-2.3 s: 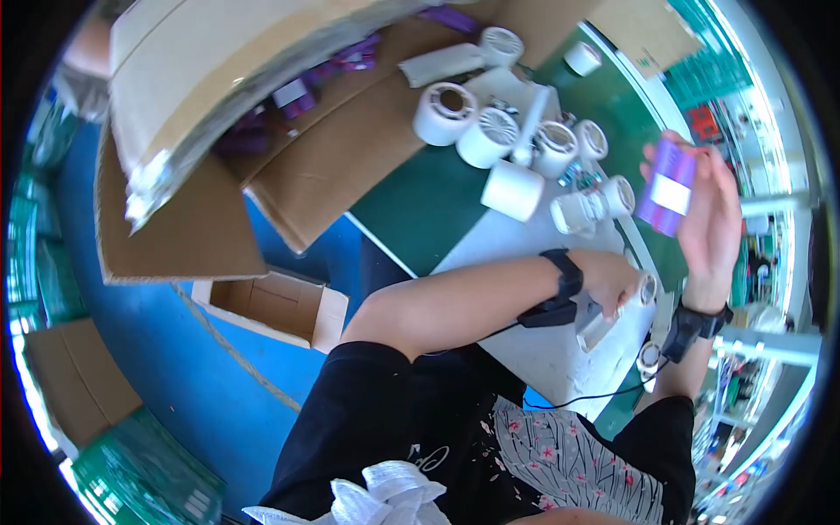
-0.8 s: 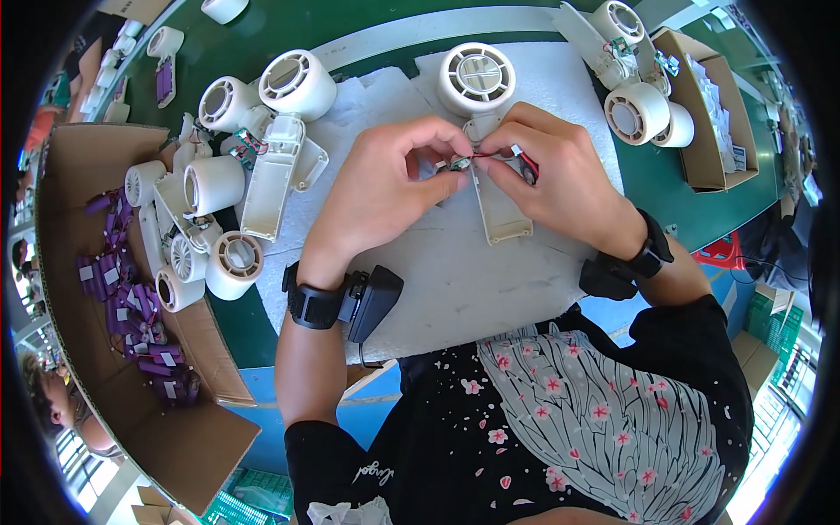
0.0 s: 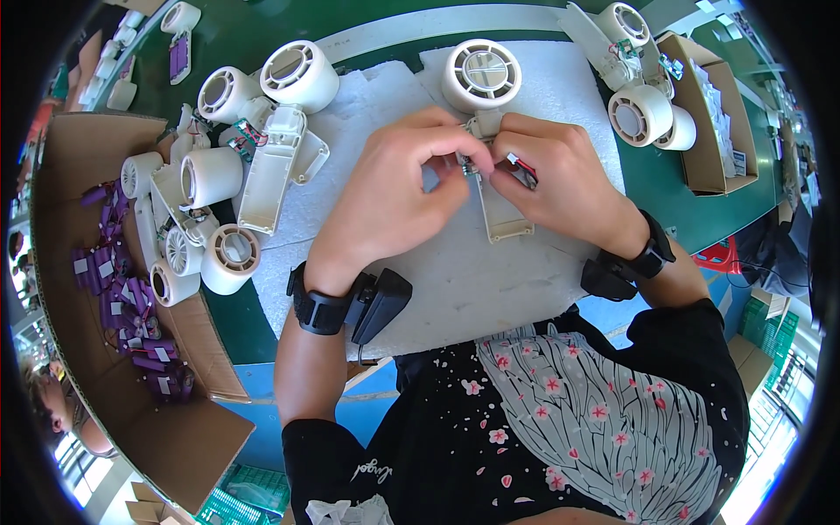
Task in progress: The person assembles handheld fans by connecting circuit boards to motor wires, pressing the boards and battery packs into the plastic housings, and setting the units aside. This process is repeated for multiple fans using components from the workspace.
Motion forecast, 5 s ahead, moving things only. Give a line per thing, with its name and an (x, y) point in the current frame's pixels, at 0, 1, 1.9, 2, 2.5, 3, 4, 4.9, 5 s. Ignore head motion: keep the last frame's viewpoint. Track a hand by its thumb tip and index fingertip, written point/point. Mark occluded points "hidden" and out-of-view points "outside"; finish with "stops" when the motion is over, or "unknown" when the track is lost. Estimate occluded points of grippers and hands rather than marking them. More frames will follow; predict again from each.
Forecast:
purple battery pack: (524, 173) (532, 171) (533, 166) (532, 167) (532, 166) (536, 172) (537, 188) (529, 193) (532, 195)
small green circuit board: (467, 164) (455, 148) (456, 142) (455, 141) (462, 133) (481, 132) (491, 127) (482, 133) (484, 133)
left hand: (457, 179)/(477, 161) (486, 165)/(477, 154) (465, 173)/(470, 129) (464, 171)/(469, 126) (461, 163)/(462, 128) (464, 162)/(485, 111) (461, 153)/(474, 117) (472, 159)/(479, 121) (468, 157)/(471, 113)
right hand: (497, 173)/(502, 165) (505, 177)/(475, 105) (494, 165)/(486, 154) (494, 166)/(487, 155) (492, 164)/(488, 154) (491, 164)/(487, 144) (494, 148)/(483, 104) (491, 148)/(489, 118) (491, 146)/(493, 120)

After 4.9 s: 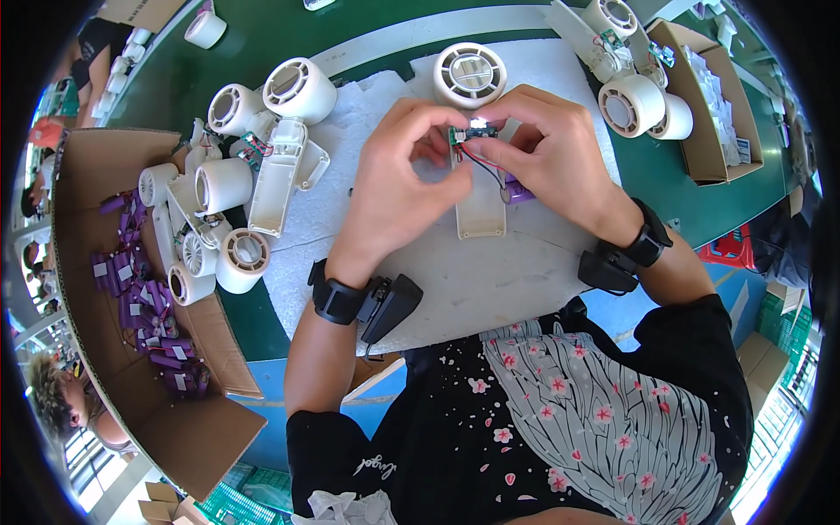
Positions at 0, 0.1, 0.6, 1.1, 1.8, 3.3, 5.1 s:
white handheld fan housing: (475, 135) (478, 135) (476, 134) (476, 133) (471, 133) (446, 121) (450, 125)
purple battery pack: (521, 189) (524, 190) (521, 194) (521, 192) (516, 189) (517, 158) (521, 147)
small green circuit board: (472, 133) (475, 133) (478, 140) (473, 146) (467, 143) (454, 135) (453, 126)
left hand: (463, 158)/(468, 122) (461, 156)/(461, 114) (467, 169)/(471, 121) (469, 171)/(474, 129) (464, 163)/(463, 129) (442, 153)/(459, 113) (443, 147)/(462, 111)
right hand: (482, 147)/(479, 118) (482, 145)/(483, 119) (490, 148)/(490, 131) (491, 154)/(485, 137) (486, 150)/(482, 130) (541, 169)/(543, 160) (710, 78)/(710, 67)

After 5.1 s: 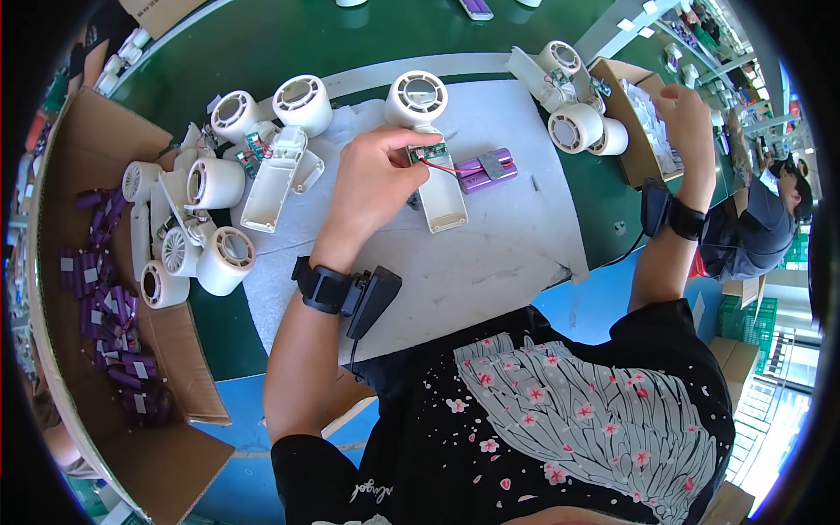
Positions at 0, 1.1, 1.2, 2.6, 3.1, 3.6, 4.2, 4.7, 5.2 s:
white handheld fan housing: (429, 147) (423, 150) (424, 151) (423, 147) (425, 147) (428, 148) (423, 143) (429, 142) (431, 45)
purple battery pack: (486, 169) (494, 179) (495, 182) (447, 197) (445, 195) (446, 195) (441, 194) (445, 193) (435, 70)
left hand: (419, 170)/(436, 140) (426, 175)/(429, 142) (425, 175)/(429, 142) (423, 164)/(434, 145) (425, 168)/(433, 146) (439, 201)/(435, 153) (433, 194)/(431, 150) (437, 195)/(435, 151) (438, 149)/(429, 110)
right hand: (643, 97)/(643, 89) (530, 226)/(453, 155) (526, 227)/(453, 156) (468, 232)/(455, 198) (465, 230)/(481, 201) (462, 227)/(457, 175) (440, 192)/(436, 160) (456, 204)/(446, 170) (462, 111)/(450, 58)

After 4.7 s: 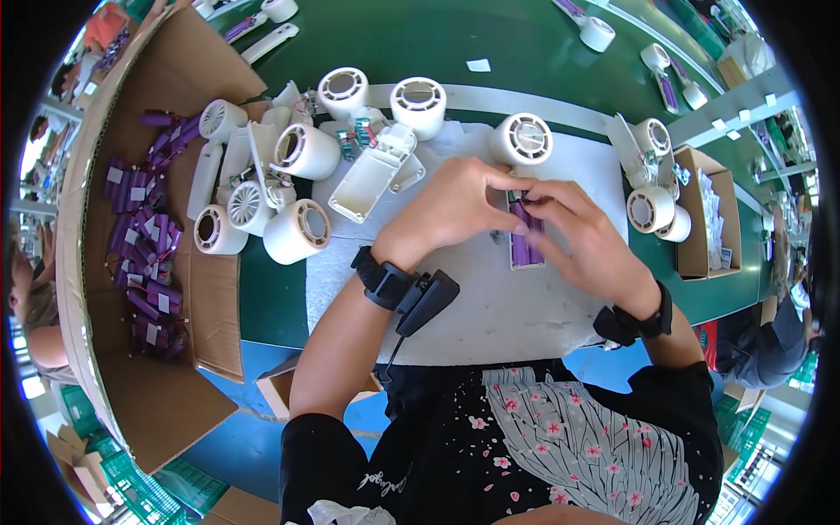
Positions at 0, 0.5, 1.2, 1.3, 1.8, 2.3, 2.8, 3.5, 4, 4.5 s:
white handheld fan housing: (524, 181) (546, 86) (564, 34) stops
white handheld fan housing: (391, 147) (391, 147) (454, 108) (525, 141) (560, 202) (565, 223) (575, 213) (546, 204) stops
purple battery pack: (526, 235) (546, 113) (554, 51) stops
purple battery pack: hidden hidden hidden hidden hidden hidden hidden (608, 213) (572, 241) (563, 253)
small green circuit board: (364, 131) (364, 131) (426, 75) (497, 93) hidden hidden hidden (528, 203) (530, 217) (523, 220)
left hand: (517, 233)/(525, 190) (531, 190)/(533, 150) (544, 216)/(529, 211) (544, 202)/(528, 200) (554, 204)/(547, 186) (552, 205)/(562, 183) (567, 182)/(578, 161) (530, 210)/(535, 188) (517, 234)/(531, 213) (508, 235)/(536, 222)
right hand: (531, 246)/(533, 213) (558, 159)/(564, 108) (481, 95)/(468, 66) (545, 119)/(519, 77) (527, 136)/(497, 83) (170, 280)/(169, 261) (147, 303)/(155, 297) (581, 154)/(578, 160) (541, 236)/(546, 224) (543, 245)/(542, 234)

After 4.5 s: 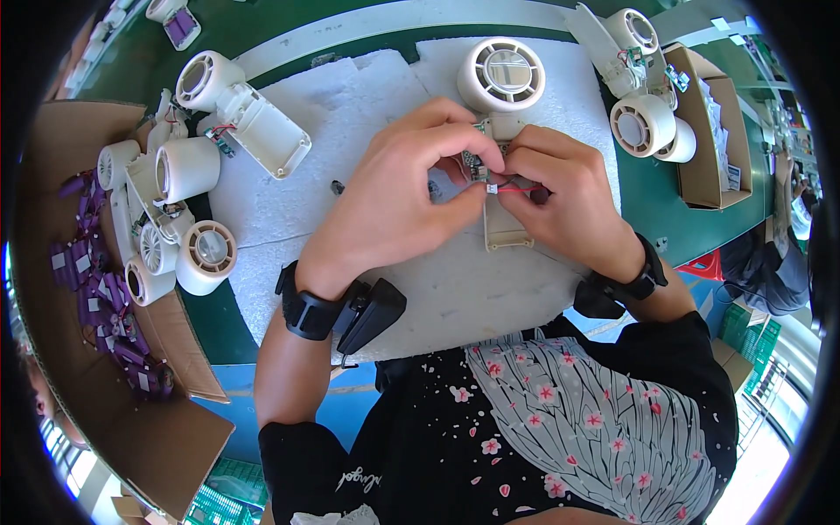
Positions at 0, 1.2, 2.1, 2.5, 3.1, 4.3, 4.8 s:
purple battery pack: (538, 192) (544, 192) (552, 183) (555, 180) (556, 167) (552, 181) (533, 192)
small green circuit board: (474, 163) (472, 160) hidden hidden (464, 151) (479, 134) (491, 139)
left hand: (460, 181)/(494, 160) (492, 183)/(490, 164) (503, 158)/(484, 153) (486, 152)/(486, 149) (476, 169)/(490, 137) (465, 165)/(484, 109) (463, 161)/(491, 114)
right hand: (511, 184)/(507, 171) (507, 184)/(506, 168) (512, 164)/(506, 145) (505, 169)/(499, 150) (504, 163)/(497, 150) (502, 170)/(493, 153) (502, 158)/(495, 117)

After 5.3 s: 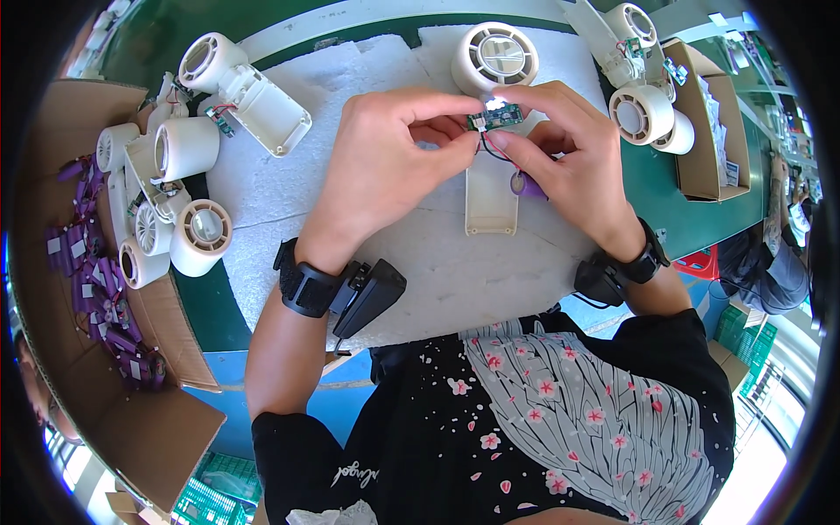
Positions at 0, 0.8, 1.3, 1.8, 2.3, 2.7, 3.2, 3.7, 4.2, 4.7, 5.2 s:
purple battery pack: (533, 184) (532, 188) (529, 183) (530, 187) (534, 187) (535, 190) (542, 182) (559, 174) (550, 170) (539, 165) (547, 166)
small green circuit board: (495, 117) (501, 126) (492, 122) (492, 137) (497, 136) (500, 136) (497, 138) (498, 137) (494, 135) (484, 132) (494, 136)
left hand: (464, 139)/(477, 107) (469, 146)/(481, 119) (463, 140)/(475, 113) (467, 159)/(485, 114) (467, 159)/(489, 117) (470, 155)/(491, 119) (472, 135)/(501, 121) (480, 146)/(509, 126) (480, 153)/(501, 126) (470, 148)/(494, 123) (480, 152)/(505, 127)
right hand: (499, 141)/(495, 96) (499, 147)/(499, 106) (496, 137)/(500, 109) (500, 145)/(511, 129) (503, 147)/(511, 125) (508, 145)/(513, 123) (513, 136)/(527, 123) (562, 168)/(569, 146) (569, 194)/(566, 180) (561, 188)/(561, 173) (572, 186)/(574, 173)

